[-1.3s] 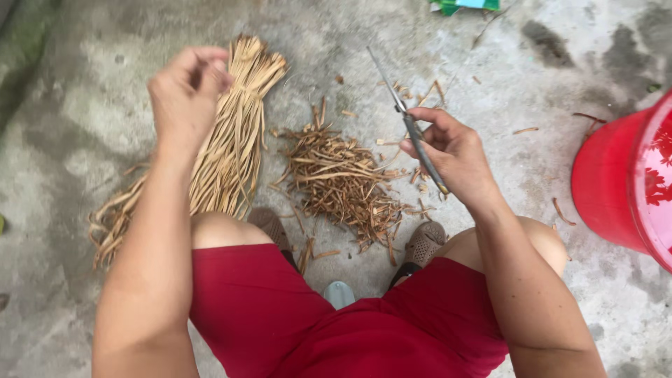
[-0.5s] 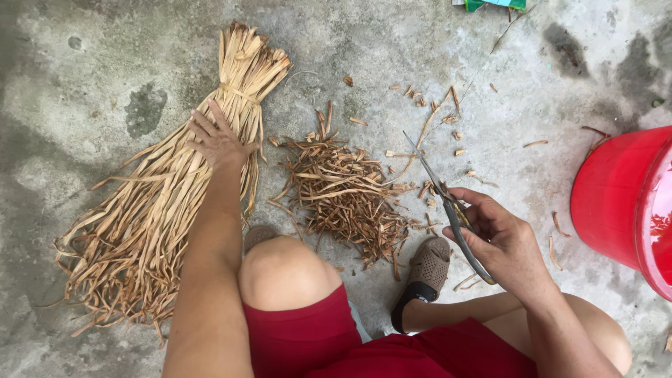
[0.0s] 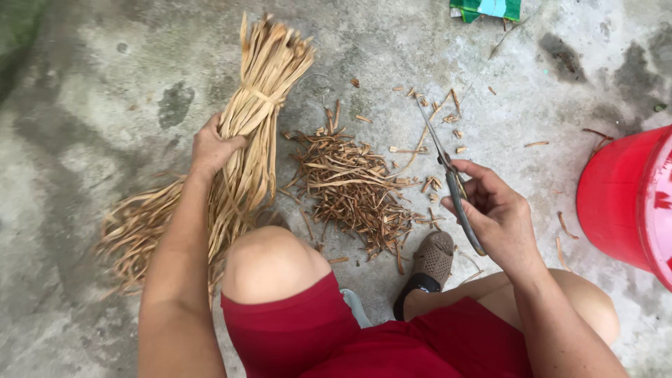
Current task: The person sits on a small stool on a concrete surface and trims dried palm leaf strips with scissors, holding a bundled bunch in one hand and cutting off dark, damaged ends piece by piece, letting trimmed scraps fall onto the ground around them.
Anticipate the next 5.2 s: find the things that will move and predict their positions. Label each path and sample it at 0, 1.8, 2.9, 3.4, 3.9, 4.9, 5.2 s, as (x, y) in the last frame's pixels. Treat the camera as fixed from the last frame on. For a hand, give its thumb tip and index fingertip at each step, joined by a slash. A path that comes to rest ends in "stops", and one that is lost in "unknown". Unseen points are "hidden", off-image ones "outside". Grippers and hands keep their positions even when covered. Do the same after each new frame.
tied bundle of dried palm leaf strips: (242, 173) (354, 134) (338, 188) (346, 216) (353, 213) (382, 240) (371, 232)
metal scissors with gray handles: (450, 173) (613, 253) (589, 214) (577, 211) (568, 208) (579, 208) (520, 250)
left hand: (246, 138)/(230, 109) (241, 98)/(244, 77) (324, 186)/(314, 175) (360, 255)/(349, 233) (341, 195)/(313, 167) (357, 187)/(359, 186) (356, 160)/(363, 160)
right hand: (447, 202)/(453, 166) (607, 225)/(603, 225) (574, 225)/(587, 201) (563, 229)/(576, 204) (557, 228)/(568, 202) (557, 244)/(568, 189) (496, 296)/(514, 223)

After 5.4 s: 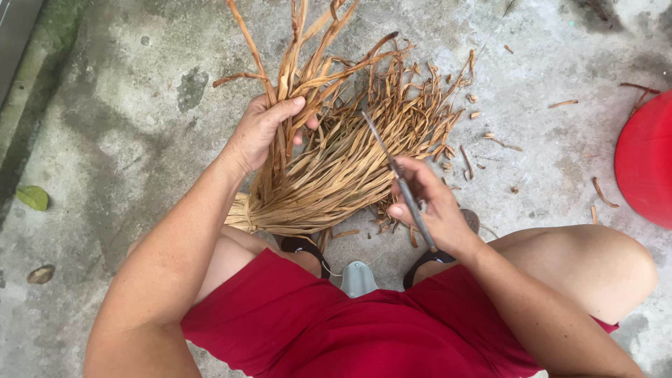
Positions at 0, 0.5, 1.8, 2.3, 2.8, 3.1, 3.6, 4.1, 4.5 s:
metal scissors with gray handles: (399, 176) (397, 168) (385, 173) (383, 176) (382, 178) (397, 175) (400, 164) (406, 161) (426, 150)
left hand: (300, 101)/(310, 104) (314, 120)/(320, 112) (323, 120)/(325, 113) (318, 117)/(321, 113) (322, 119)/(325, 120) (312, 111)/(316, 112) (306, 112)/(317, 111) (318, 122)/(320, 122) (300, 109)/(303, 109)
right hand: (388, 213)/(394, 162) (388, 198)/(392, 158) (379, 205)/(382, 162) (378, 211)/(382, 166) (377, 213)/(381, 168) (387, 206)/(391, 163) (394, 193)/(388, 159) (396, 188)/(392, 159) (410, 175)/(407, 152)

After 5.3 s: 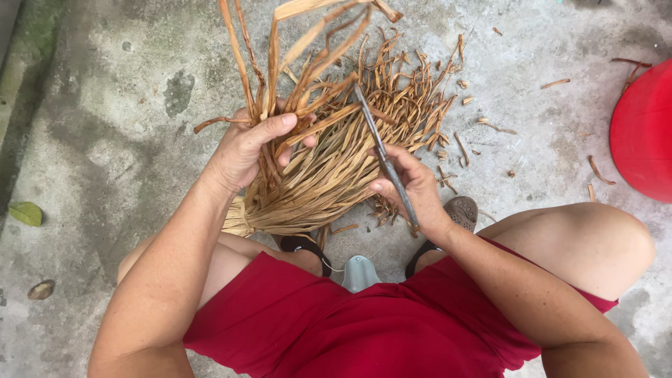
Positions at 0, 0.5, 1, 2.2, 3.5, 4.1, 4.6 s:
metal scissors with gray handles: (384, 160) (385, 161) (388, 160) (393, 156) (376, 160) (395, 154) (418, 137)
left hand: (292, 117)/(303, 115) (303, 124)/(308, 118) (305, 121)/(309, 118) (318, 126)/(319, 118) (324, 137)/(326, 136) (300, 120)/(315, 124) (313, 122)/(327, 127)
right hand: (368, 188)/(371, 153) (372, 190)/(374, 152) (376, 188)/(375, 156) (378, 188)/(393, 141) (367, 195)/(381, 150) (391, 174)/(380, 153) (406, 158)/(400, 139)

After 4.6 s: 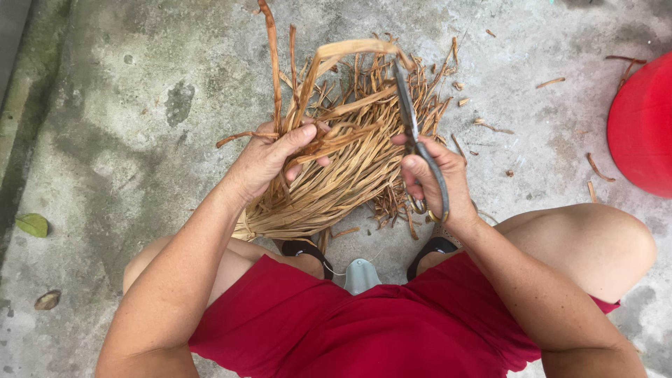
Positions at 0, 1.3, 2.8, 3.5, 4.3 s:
metal scissors with gray handles: (414, 139) (395, 163) (382, 159) (439, 124) (422, 141)
left hand: (310, 127)/(324, 132) (344, 138)/(350, 131) (336, 144)/(343, 130) (327, 137)/(322, 144) (313, 139)/(323, 141)
right hand: (403, 160)/(396, 142) (375, 191)/(386, 145) (373, 188)/(382, 149) (416, 153)/(418, 127) (411, 168)/(402, 139)

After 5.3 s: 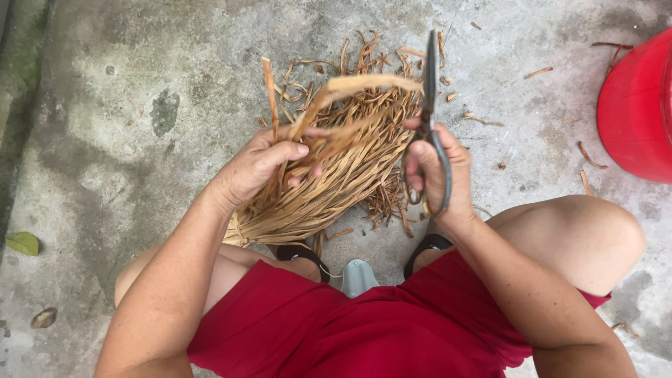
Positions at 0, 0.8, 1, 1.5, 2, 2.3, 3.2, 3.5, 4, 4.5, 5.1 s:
metal scissors with gray handles: (427, 124) (412, 135) (390, 167) (392, 155) (368, 170) (368, 169) (381, 166) (375, 175) (377, 176) (371, 191) (359, 177)
left hand: (305, 148)/(324, 133) (299, 130)/(303, 110) (297, 136)/(307, 110) (305, 158)/(307, 120) (293, 136)/(305, 141) (303, 146)/(305, 157) (298, 143)/(306, 147) (297, 142)/(301, 146) (296, 137)/(304, 139) (293, 140)/(304, 137) (298, 145)/(310, 135)
right hand: (411, 145)/(405, 130) (387, 154)/(388, 140) (372, 187)/(373, 160) (378, 173)/(378, 154) (366, 191)/(356, 175) (364, 194)/(356, 175) (367, 192)/(366, 165) (363, 198)/(361, 168) (363, 199)/(361, 173) (358, 215)/(362, 174) (352, 206)/(362, 168)

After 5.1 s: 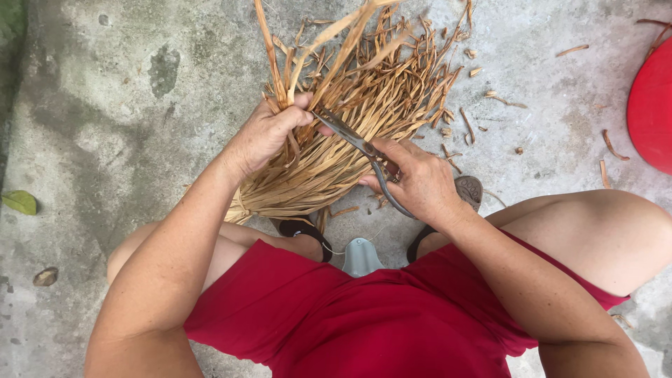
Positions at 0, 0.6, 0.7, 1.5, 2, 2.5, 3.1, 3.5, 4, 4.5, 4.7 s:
left hand: (307, 113)/(320, 103) (307, 109)/(314, 101) (309, 112)/(314, 101) (307, 117)/(309, 100) (311, 115)/(311, 106) (298, 108)/(304, 106) (309, 132)/(313, 117) (309, 130)/(310, 111) (307, 126)/(306, 108) (304, 118)/(308, 109) (305, 118)/(309, 110)

